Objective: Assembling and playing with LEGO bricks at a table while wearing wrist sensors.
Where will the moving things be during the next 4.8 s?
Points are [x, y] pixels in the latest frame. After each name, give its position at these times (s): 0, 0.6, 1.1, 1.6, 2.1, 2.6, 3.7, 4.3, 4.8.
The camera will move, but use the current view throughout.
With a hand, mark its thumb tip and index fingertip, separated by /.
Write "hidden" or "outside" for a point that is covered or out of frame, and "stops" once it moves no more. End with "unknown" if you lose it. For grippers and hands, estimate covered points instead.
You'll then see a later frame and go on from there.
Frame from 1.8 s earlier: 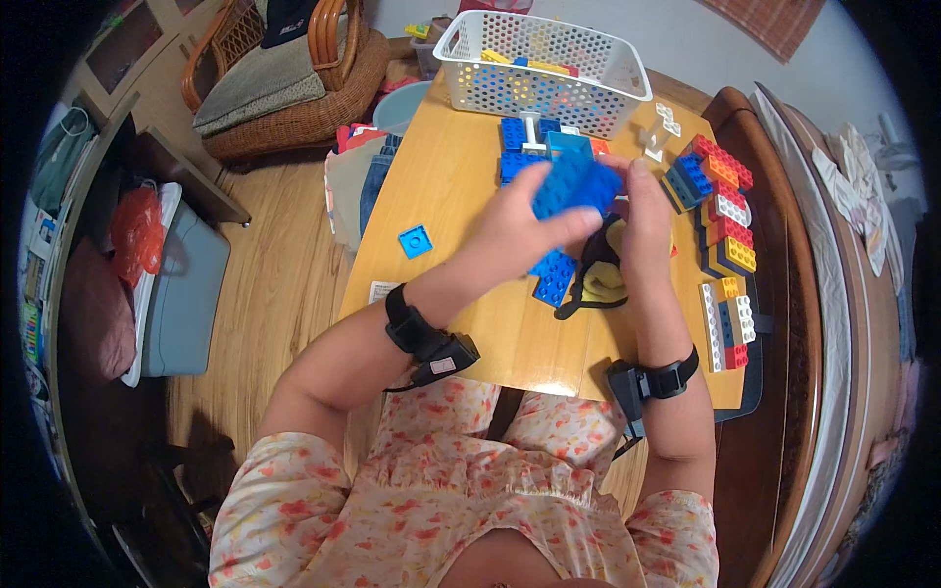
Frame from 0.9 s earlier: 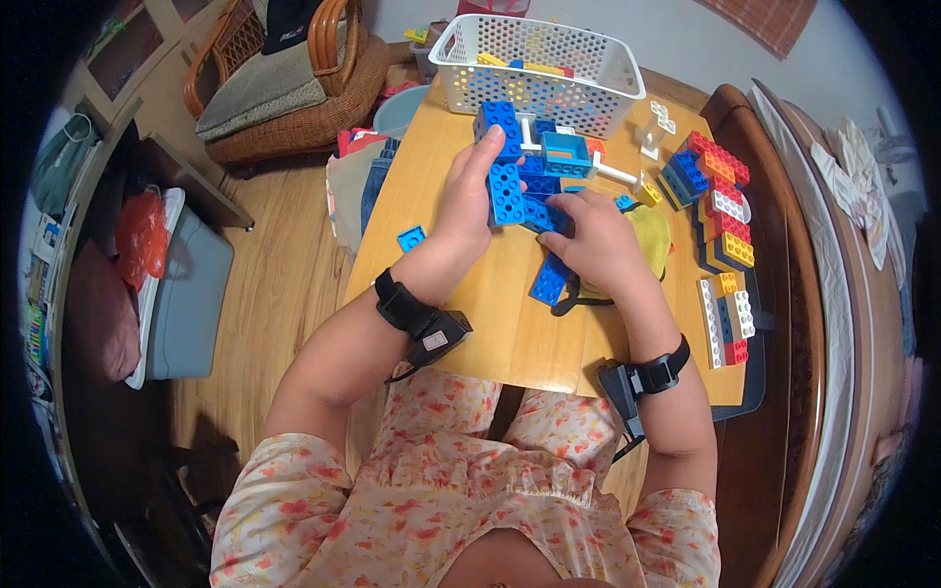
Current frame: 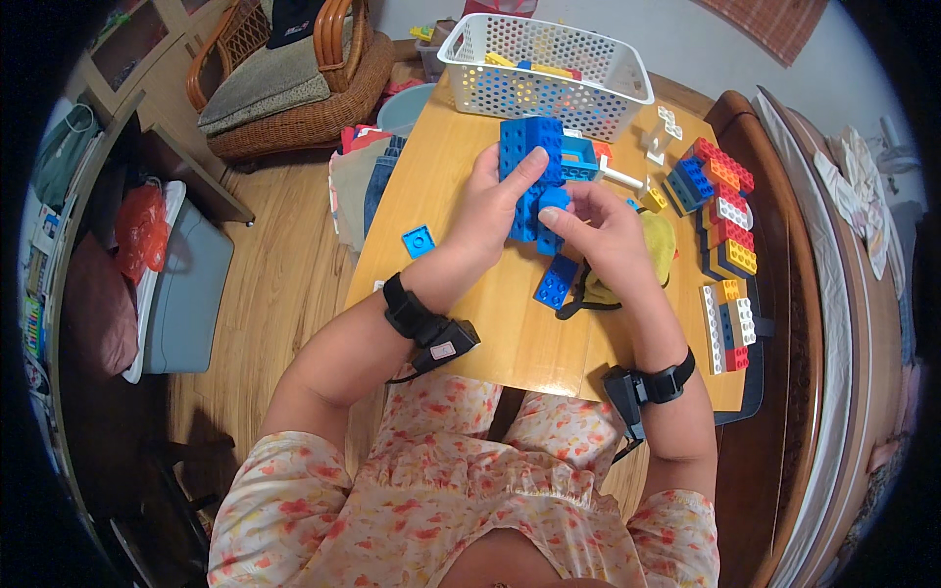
stack of blue bricks: [528, 176] [535, 181] [535, 186] [535, 187] [536, 191] [535, 193] stops
long blue brick: [551, 219] [553, 222] [551, 229] [550, 232] [551, 235] stops
right hand: [541, 211]/[554, 198] [545, 206]/[561, 198] [542, 210]/[560, 198] [543, 211]/[561, 195] [542, 213]/[558, 197] [540, 214]/[559, 196] [539, 218]/[560, 199] [541, 215]/[562, 209] [541, 216]/[565, 216]

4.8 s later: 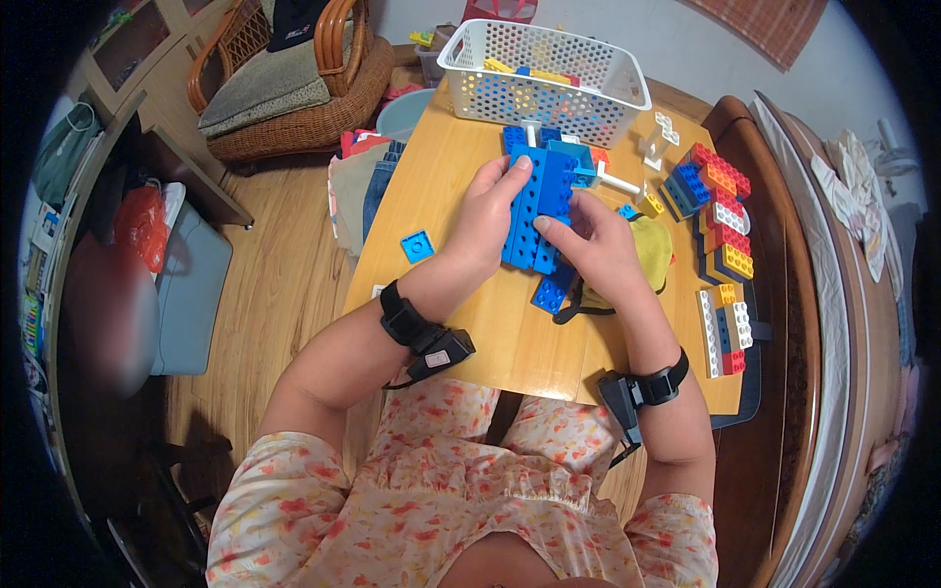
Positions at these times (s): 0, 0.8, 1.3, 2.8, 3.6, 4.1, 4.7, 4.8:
long blue brick: [550, 245] [550, 247] [551, 247] [551, 250] [553, 252] [552, 253] [571, 233] [579, 227]
right hand: [539, 221]/[563, 221] [538, 221]/[562, 222] [538, 220]/[558, 219] [536, 224]/[559, 223] [534, 226]/[557, 225] [536, 226]/[555, 222] [560, 201]/[568, 188] [569, 195]/[577, 184]

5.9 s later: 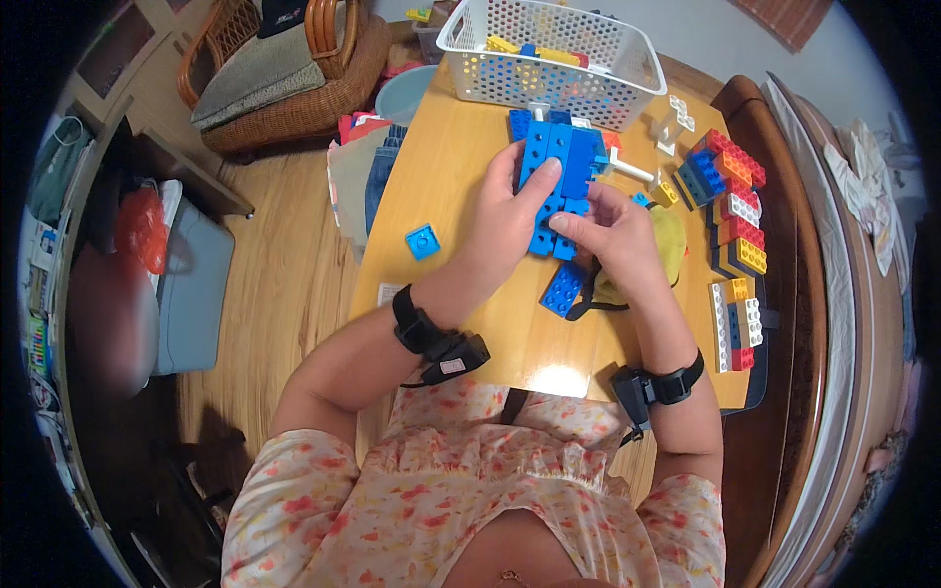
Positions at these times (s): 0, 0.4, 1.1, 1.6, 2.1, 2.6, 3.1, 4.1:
stack of blue bricks: [554, 184] [560, 186] [571, 198] [573, 211] [553, 187] [545, 164] [561, 180] [549, 176]
long blue brick: [569, 231] [571, 232] [579, 241] [584, 251] [558, 220] hidden hidden hidden
yellow and dark gray cloth: [640, 257] [640, 257] [640, 257] [640, 257] [627, 263] [561, 196] [577, 193] [580, 232]
flat dark blue plate: [563, 288] [563, 288] [563, 288] [563, 288] [563, 288] [550, 278] [546, 285] [542, 290]
left hand: [550, 155]/[550, 144] [557, 162]/[550, 147] [566, 167]/[574, 162] [583, 184]/[581, 159] [558, 165]/[567, 156] [522, 144]/[560, 151] [528, 140]/[581, 152] [542, 142]/[574, 150]
right hand: [552, 217]/[565, 187] [554, 213]/[565, 198] [597, 178]/[589, 171] [593, 178]/[598, 154] [626, 257]/[633, 213] [560, 223]/[553, 184] [574, 213]/[572, 180] [591, 216]/[590, 185]

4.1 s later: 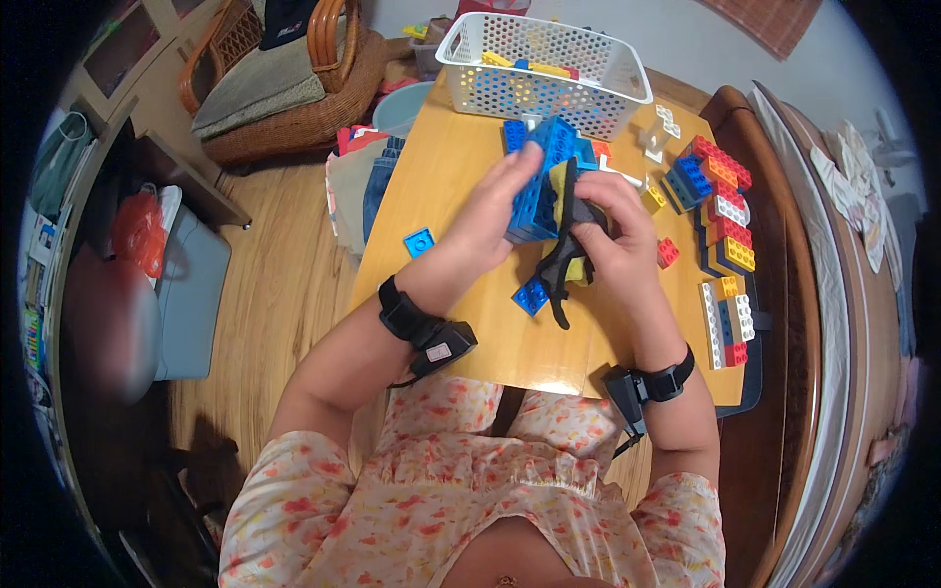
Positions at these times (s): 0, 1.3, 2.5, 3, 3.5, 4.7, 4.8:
stack of blue bricks: [541, 179] [538, 173] [551, 216] [543, 204] [542, 198] [530, 190] [530, 190]
yellow and dark gray cloth: [572, 228] [564, 214] [606, 212] [595, 206] [595, 211] [581, 215] [581, 216]
left hand: [535, 147]/[565, 155] [541, 154]/[557, 152] [559, 166]/[577, 168] [552, 157]/[567, 158] [543, 151]/[562, 150] [526, 143]/[552, 141] [523, 143]/[553, 142]
right hand: [582, 216]/[580, 185] [573, 223]/[561, 193] [604, 202]/[603, 168] [601, 199]/[598, 166] [598, 203]/[593, 171] [585, 208]/[578, 178] [584, 208]/[577, 178]

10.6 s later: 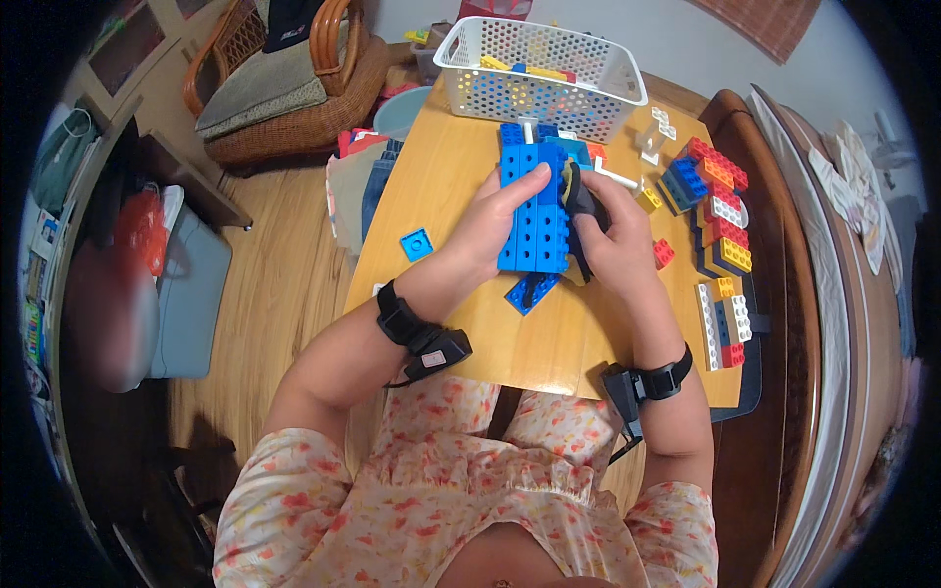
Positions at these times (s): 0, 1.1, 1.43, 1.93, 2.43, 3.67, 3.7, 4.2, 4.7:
stack of blue bricks: [534, 206] [551, 219] [554, 220] [554, 218] [552, 227] [563, 173] [566, 172] [791, 282] [692, 315]
yellow and dark gray cloth: [581, 215] [602, 205] [608, 202] [607, 205] [590, 208] [578, 267] stops
left hand: [544, 162]/[553, 161] [567, 183]/[563, 169] [567, 182]/[568, 164] [557, 175]/[566, 167] [551, 170]/[561, 166] [564, 169]/[563, 145] [566, 170]/[565, 145] outside unknown
right hand: [583, 210]/[580, 174] [601, 196]/[606, 162] [605, 193]/[613, 158] [607, 190]/[616, 159] [595, 200]/[593, 172] [547, 209]/[592, 148] [553, 207]/[596, 147] [785, 274]/[792, 257] [694, 304]/[719, 271]

